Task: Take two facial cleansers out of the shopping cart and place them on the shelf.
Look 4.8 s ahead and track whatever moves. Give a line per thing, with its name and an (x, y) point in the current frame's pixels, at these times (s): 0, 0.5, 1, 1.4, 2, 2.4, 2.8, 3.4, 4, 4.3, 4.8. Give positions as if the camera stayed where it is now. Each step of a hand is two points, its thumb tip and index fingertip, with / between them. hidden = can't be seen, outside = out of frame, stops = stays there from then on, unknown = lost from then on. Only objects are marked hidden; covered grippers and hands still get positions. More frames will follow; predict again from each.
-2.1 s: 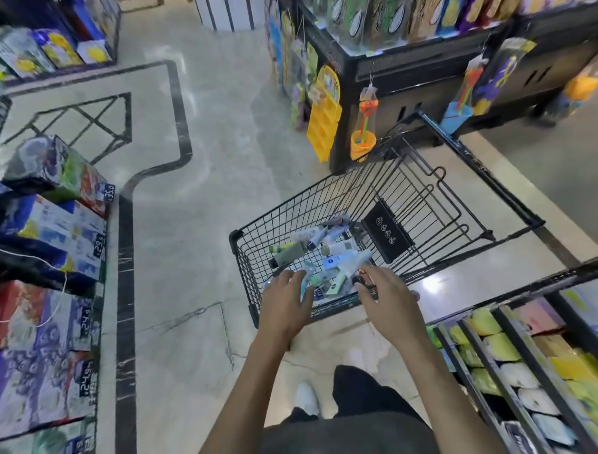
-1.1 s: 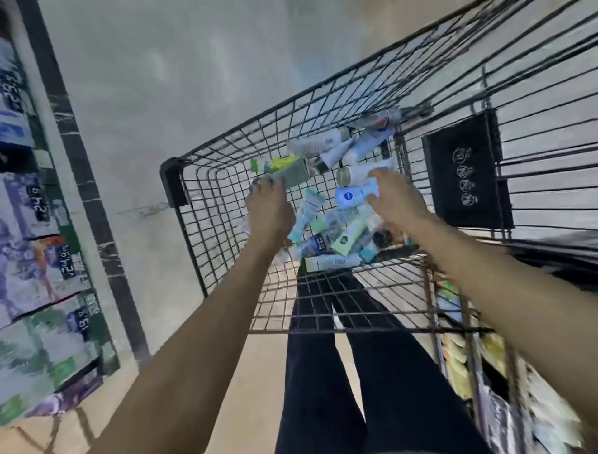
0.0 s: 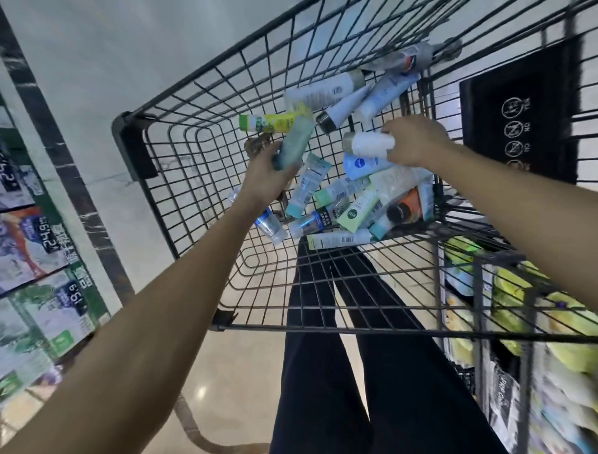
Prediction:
sage green tube with black cap: (293, 142) (280, 157) hidden hidden hidden hidden outside outside outside outside outside
white tube with gold cap: (376, 144) (438, 151) hidden hidden hidden outside outside outside outside outside outside
left hand: (298, 162)/(281, 144) (311, 208)/(291, 172) unknown
right hand: (394, 155)/(387, 137) (444, 167)/(465, 130) unknown

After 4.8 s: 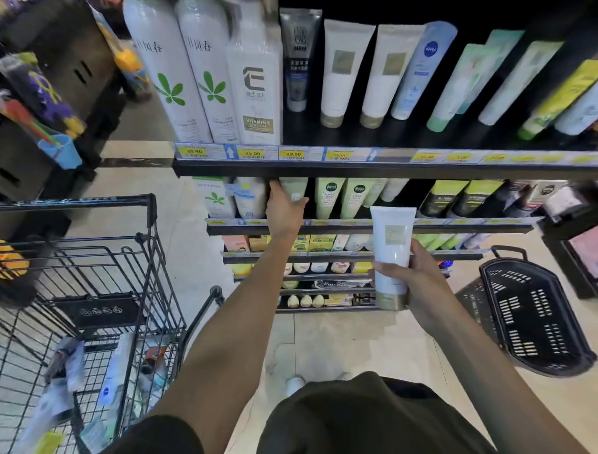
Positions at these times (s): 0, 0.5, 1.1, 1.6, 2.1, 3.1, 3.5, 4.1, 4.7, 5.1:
sage green tube with black cap: (293, 190) (292, 194) (297, 202) stops
white tube with gold cap: (392, 256) (389, 261) (388, 220) (398, 113) (363, 83) (353, 96) (354, 96) (365, 97) (397, 97) (406, 96)
left hand: (307, 199)/(283, 188) (305, 210)/(284, 200) (290, 200)/(280, 187) (317, 167)/(311, 145) (313, 169)/(308, 150) (313, 167)/(308, 150) (313, 168)/(308, 149) (312, 167)/(311, 148) (315, 165)/(310, 149) (311, 174)/(308, 143)
right hand: (373, 265)/(384, 240) (370, 268)/(382, 240) (360, 234)/(382, 204) (365, 132)/(398, 100) (336, 99)/(368, 76) (329, 124)/(356, 102) (331, 123)/(358, 103) (343, 123)/(367, 107) (376, 126)/(396, 107) (410, 130)/(423, 110)

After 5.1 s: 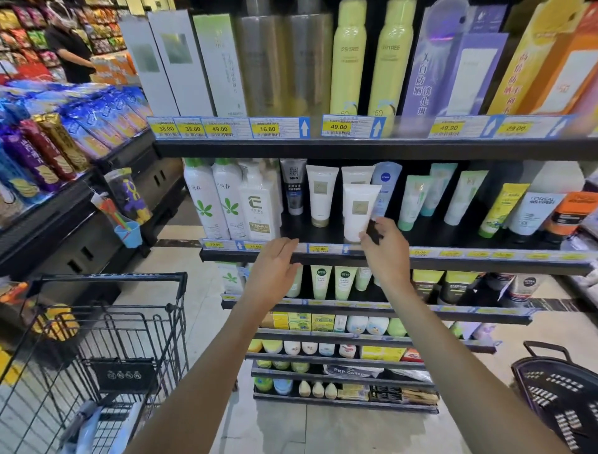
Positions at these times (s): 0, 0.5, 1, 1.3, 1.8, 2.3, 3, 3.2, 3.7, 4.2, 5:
light blue Nivea tube: (117, 453) (117, 453) (117, 453) (117, 453) (117, 453) (117, 453) outside outside (46, 422) outside (149, 387)
mint green and white tube: hidden hidden hidden hidden hidden outside outside outside outside outside (77, 390)
left hand: (294, 263)/(293, 241) (195, 390)/(179, 374) outside outside outside outside outside outside outside outside (91, 417)/(95, 387)
right hand: (363, 234)/(375, 220) (248, 360)/(249, 331) outside/(112, 432) outside (71, 448)/(70, 436) (95, 443)/(88, 440) (116, 447)/(110, 443) (113, 449)/(115, 440) (35, 433)/(37, 429) outside (124, 395)/(142, 372)

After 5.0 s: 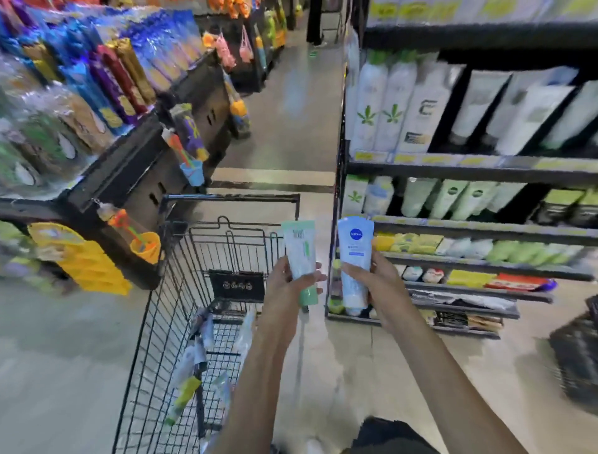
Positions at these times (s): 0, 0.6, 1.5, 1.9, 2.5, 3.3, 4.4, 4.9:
light blue Nivea tube: (355, 264) (551, 287) outside outside (584, 114) (552, 124) (553, 116) (549, 116)
mint green and white tube: (302, 261) (490, 267) outside (574, 194) (550, 177) (537, 177) (527, 184) (530, 183)
left hand: (317, 282)/(309, 262) (520, 295)/(486, 263) outside (593, 211)/(575, 190) (570, 191)/(548, 173) (555, 191)/(535, 171) (543, 198)/(525, 179) (545, 198)/(531, 179)
right hand: (343, 267)/(348, 252) (532, 285)/(543, 270) outside outside (566, 124)/(581, 113) (535, 137)/(553, 124) (534, 129)/(551, 125) (532, 130)/(547, 124)

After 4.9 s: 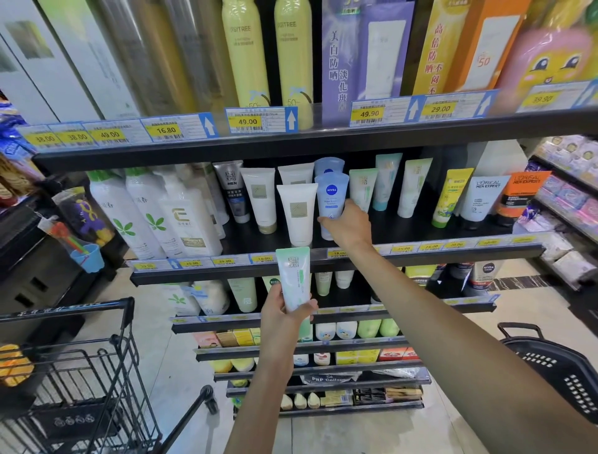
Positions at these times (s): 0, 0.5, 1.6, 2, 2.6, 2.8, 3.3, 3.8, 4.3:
mint green and white tube: (295, 288) (300, 289) (373, 225) (376, 199) (376, 207) (374, 209) (366, 208) stops
left hand: (316, 303)/(301, 281) (320, 304)/(304, 282) (393, 239)/(369, 222) (394, 212)/(374, 198) (391, 221)/(372, 213) (389, 224)/(369, 217) (378, 225)/(358, 215) stops
right hand: (318, 217)/(335, 209) (318, 215)/(334, 208) (410, 245)/(414, 235) (413, 245)/(420, 240) stops

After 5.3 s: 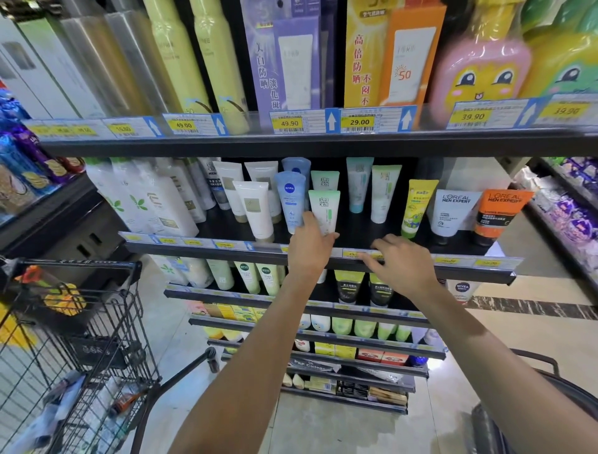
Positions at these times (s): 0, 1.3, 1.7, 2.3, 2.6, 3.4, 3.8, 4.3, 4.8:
wide white tube with white cap: hidden hidden (103, 401) (103, 401) (103, 401) (97, 407) (85, 402) outside outside
left hand: (336, 233)/(314, 224) outside outside outside outside outside outside outside outside
right hand: (363, 254)/(378, 251) outside/(42, 428) outside outside outside/(6, 416) (103, 406)/(95, 400) (83, 403)/(81, 401) outside outside

